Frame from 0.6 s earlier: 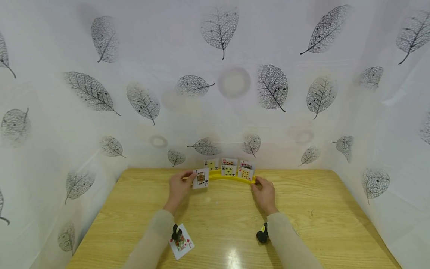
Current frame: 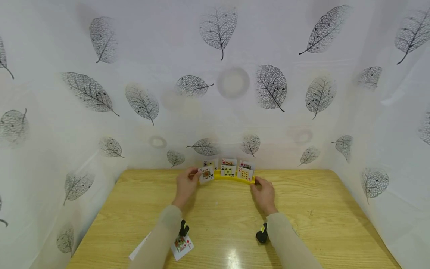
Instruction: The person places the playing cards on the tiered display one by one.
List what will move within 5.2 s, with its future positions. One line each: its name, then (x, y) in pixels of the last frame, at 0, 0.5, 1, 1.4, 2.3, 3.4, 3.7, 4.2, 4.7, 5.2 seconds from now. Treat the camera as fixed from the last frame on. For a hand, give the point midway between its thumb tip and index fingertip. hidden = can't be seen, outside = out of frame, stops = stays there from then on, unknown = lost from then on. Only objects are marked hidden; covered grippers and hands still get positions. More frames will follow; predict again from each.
left hand: (200, 172) (203, 170) (204, 170) (205, 171) (206, 172) (204, 171) (201, 172) (196, 178) (191, 192) (171, 205)

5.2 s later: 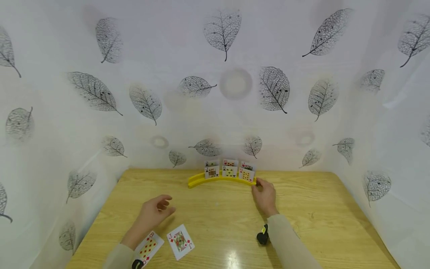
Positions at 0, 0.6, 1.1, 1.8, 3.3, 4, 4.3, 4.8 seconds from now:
eight of diamonds playing card: (148, 249) (148, 249) (147, 250) (148, 248) (154, 228) (164, 214) (172, 209) (181, 198)
left hand: (173, 204) (156, 227) (153, 237) (154, 239) (153, 218) (161, 205) (167, 201) (176, 191)

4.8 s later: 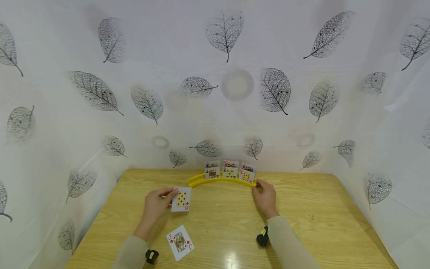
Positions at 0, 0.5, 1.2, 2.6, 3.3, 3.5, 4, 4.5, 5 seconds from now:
eight of diamonds playing card: (181, 199) (187, 188) (190, 177) (194, 170) stops
left hand: (176, 191) (182, 182) (184, 174) (187, 168) (189, 169) (190, 169) (190, 168) (187, 168) (182, 180)

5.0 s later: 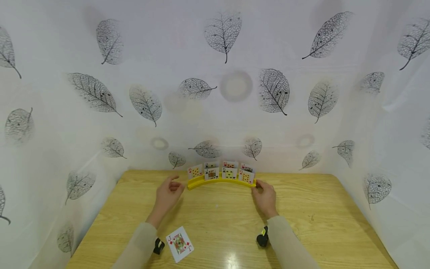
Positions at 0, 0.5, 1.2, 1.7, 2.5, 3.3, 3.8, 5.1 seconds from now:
left hand: (181, 181) (179, 198) (174, 218) (171, 230) (174, 235) stops

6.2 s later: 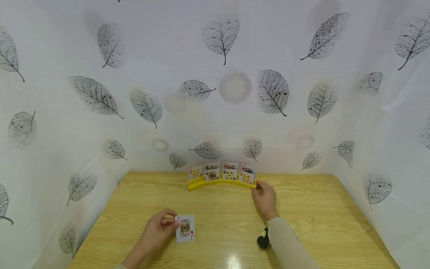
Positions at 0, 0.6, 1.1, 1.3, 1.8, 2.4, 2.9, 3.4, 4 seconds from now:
jack of diamonds playing card: (185, 228) (188, 212) (189, 198) (190, 192) (192, 184) (195, 179) stops
left hand: (178, 221) (181, 208) (182, 195) (184, 190) (187, 184) (189, 179) stops

